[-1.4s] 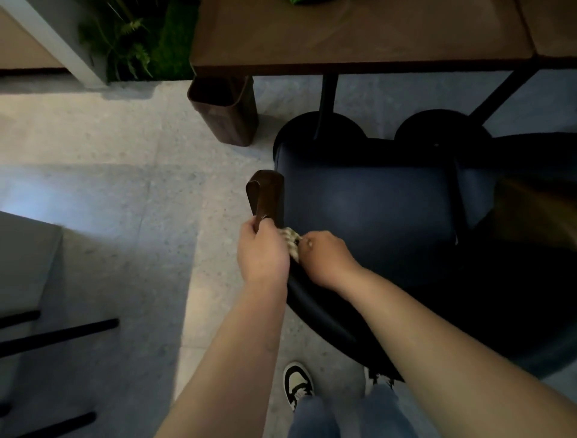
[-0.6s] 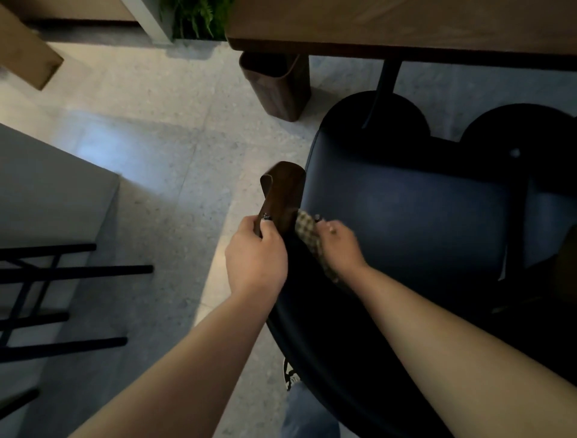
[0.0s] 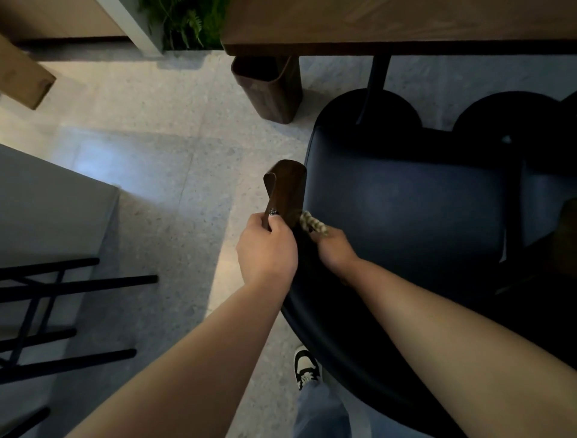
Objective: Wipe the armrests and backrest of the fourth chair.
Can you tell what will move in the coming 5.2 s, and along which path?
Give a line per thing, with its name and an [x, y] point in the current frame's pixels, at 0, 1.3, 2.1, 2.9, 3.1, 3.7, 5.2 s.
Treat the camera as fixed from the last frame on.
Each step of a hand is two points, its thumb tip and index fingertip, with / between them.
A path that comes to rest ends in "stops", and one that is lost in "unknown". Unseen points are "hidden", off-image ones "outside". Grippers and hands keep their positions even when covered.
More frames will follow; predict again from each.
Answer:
green checkered cloth: [312, 223] [314, 244] [325, 249] [340, 276] [342, 265] [367, 342] [371, 286]
left hand: [269, 214]/[278, 216] [274, 207]/[281, 215] [277, 213]/[279, 214] [277, 212]/[277, 219] [277, 211]/[277, 219] [277, 212]/[276, 219] [364, 289]/[371, 278]
right hand: [312, 234]/[303, 232] [331, 263]/[306, 243] [331, 257]/[321, 260] [366, 283]/[333, 265] [343, 268]/[343, 273] [387, 379]/[343, 347] [382, 292]/[378, 293]

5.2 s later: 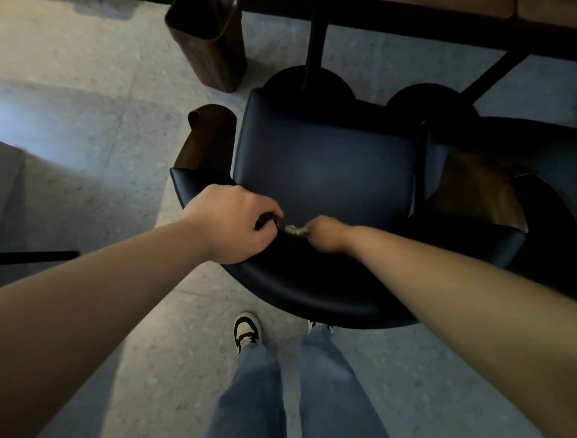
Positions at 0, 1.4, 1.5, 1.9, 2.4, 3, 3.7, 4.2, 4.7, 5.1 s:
green checkered cloth: [296, 230] [361, 272] [373, 286] [341, 239] [420, 277] [360, 245] [365, 243] [468, 255] [389, 234] [452, 227]
left hand: [278, 214]/[288, 209] [277, 215]/[281, 217] [278, 216]/[281, 219] [348, 266]/[333, 263] [349, 266]/[334, 256] [348, 269]/[333, 258] [372, 256]/[358, 265] [376, 258]/[362, 265] [379, 256]/[360, 258] [374, 256]/[367, 257]
right hand: [305, 234]/[302, 238] [384, 294]/[330, 272] [409, 318]/[343, 290] [361, 236]/[345, 236] [431, 315]/[377, 293] [380, 239]/[363, 245] [375, 239]/[374, 241] [521, 266]/[453, 266] [407, 226]/[391, 231] [487, 238]/[439, 235]

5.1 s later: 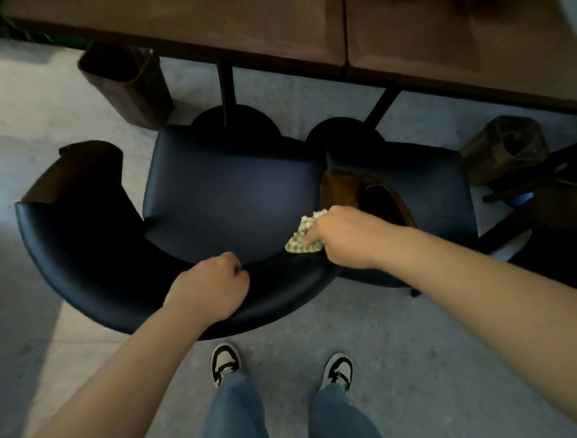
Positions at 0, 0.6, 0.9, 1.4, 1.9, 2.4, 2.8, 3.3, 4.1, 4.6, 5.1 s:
green checkered cloth: [305, 234] [500, 220] [418, 240] [399, 221] [474, 225] [414, 241] [502, 264] [412, 254] [454, 244] [540, 280] [520, 227]
left hand: [243, 269]/[242, 271] [427, 213]/[387, 190] [401, 205]/[385, 193] [396, 208]/[388, 205] [427, 207]/[384, 191] [439, 209]/[406, 178] [465, 215]/[435, 184] [470, 251]/[438, 260] [476, 257]/[450, 262] [462, 261]/[445, 273] [483, 262]/[460, 276]
right hand: [330, 240]/[299, 243] [499, 216]/[480, 209] [410, 228]/[404, 240] [404, 229]/[395, 231] [484, 223]/[477, 216] [419, 244]/[402, 241] [516, 282]/[492, 257] [427, 256]/[411, 259] [475, 248]/[462, 249] [552, 298]/[523, 286] [533, 219]/[518, 218]

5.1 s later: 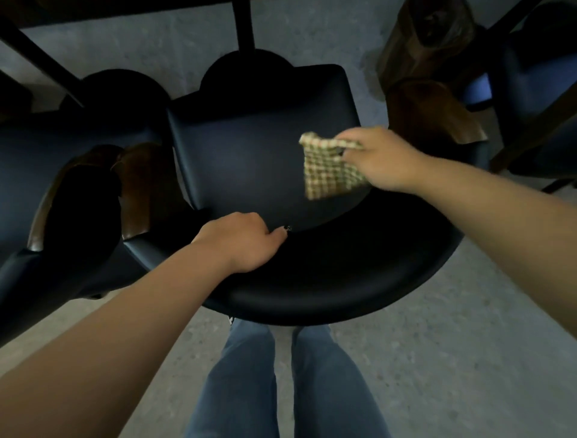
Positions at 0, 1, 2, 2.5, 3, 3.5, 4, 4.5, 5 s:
green checkered cloth: [330, 166] [331, 132] [407, 215] [345, 210] [434, 206] [375, 189] [369, 139] [411, 166] [447, 220]
left hand: [285, 225]/[252, 252] [339, 224]/[320, 234] [351, 226]/[353, 192] [351, 220]/[345, 235] [348, 225]/[362, 206] [353, 224]/[364, 202] [351, 223]/[363, 203] [346, 222]/[352, 208] [345, 242]/[349, 217]
right hand: [340, 152]/[329, 155] [352, 144]/[329, 129] [436, 211]/[382, 213] [363, 203]/[360, 208] [451, 179]/[401, 194] [379, 189]/[380, 198] [393, 128]/[369, 141] [431, 158]/[398, 174] [436, 267]/[412, 230]

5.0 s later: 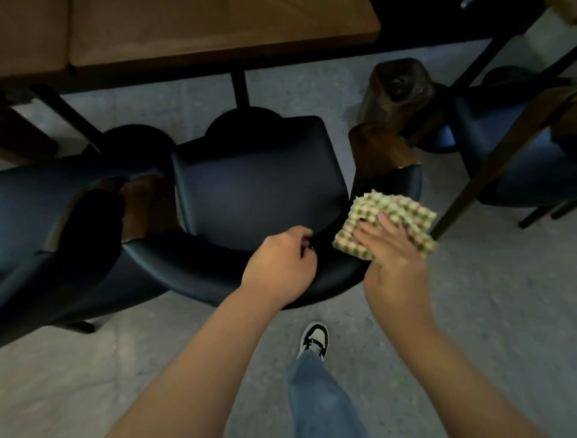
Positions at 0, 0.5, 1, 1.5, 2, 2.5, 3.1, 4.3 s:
green checkered cloth: [385, 224] outside outside outside outside outside outside outside
left hand: [306, 246]/[312, 228] outside outside outside outside outside outside outside
right hand: [381, 265]/[359, 234] [17, 366]/outside outside outside outside outside outside outside

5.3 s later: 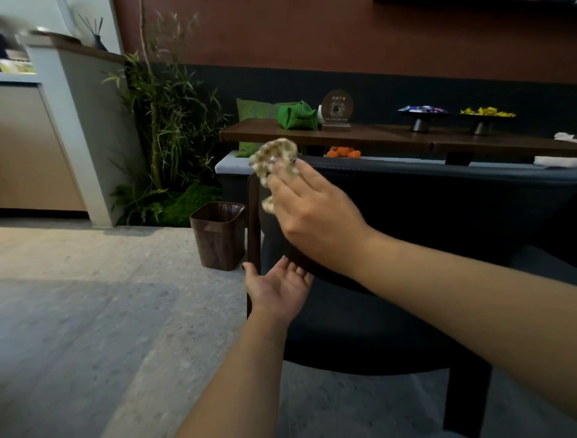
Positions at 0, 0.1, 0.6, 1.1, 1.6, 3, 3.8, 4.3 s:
green checkered cloth: [273, 167] [276, 179] [294, 159] [300, 212] [307, 260] [385, 191] [384, 279] [455, 210]
left hand: [249, 253]/[299, 249] [249, 253]/[295, 252] [249, 256]/[296, 253] [257, 254]/[303, 252] [274, 264]/[327, 261] [310, 263]/[349, 263] [318, 266]/[350, 261] [363, 282]/[397, 269]
right hand: [282, 201]/[275, 183] [287, 210]/[277, 190] [304, 193]/[292, 171] [320, 237]/[304, 219] [330, 281]/[314, 265] [408, 234]/[387, 222] [406, 295]/[389, 281] [425, 242]/[441, 212]

